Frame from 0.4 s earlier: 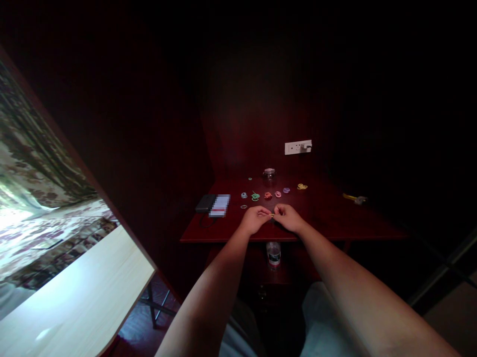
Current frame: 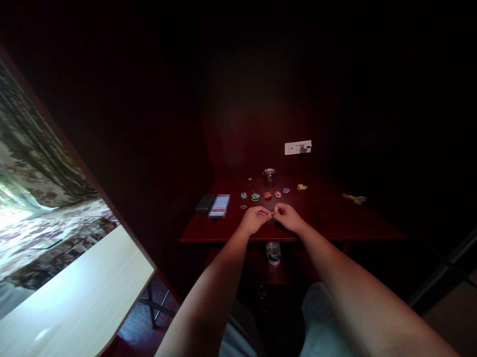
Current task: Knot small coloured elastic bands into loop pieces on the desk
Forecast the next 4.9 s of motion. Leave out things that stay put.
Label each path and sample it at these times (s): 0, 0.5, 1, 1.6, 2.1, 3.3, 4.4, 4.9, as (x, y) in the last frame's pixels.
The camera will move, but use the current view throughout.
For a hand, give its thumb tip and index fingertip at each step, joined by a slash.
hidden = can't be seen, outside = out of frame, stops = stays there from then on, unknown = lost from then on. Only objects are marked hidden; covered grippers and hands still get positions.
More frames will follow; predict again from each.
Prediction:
right hand: (273, 215)/(278, 216) (273, 213)/(272, 215) (277, 206)/(278, 209) (276, 206)/(278, 209) (275, 207)/(275, 209) (272, 209)/(275, 214) stops

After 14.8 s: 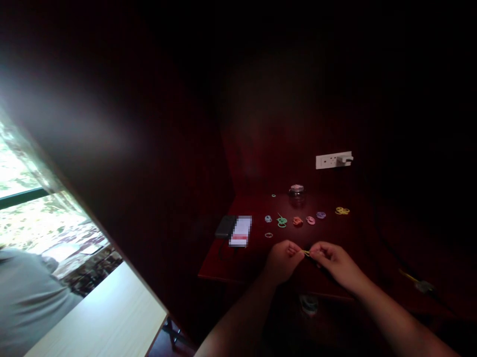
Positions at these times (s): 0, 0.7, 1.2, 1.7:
yellow elastic band: (306, 253) (308, 252) (328, 219) (342, 208)
right hand: (310, 252)/(311, 257) (313, 248)/(315, 257) (333, 221)/(332, 225) (348, 208)/(348, 211)

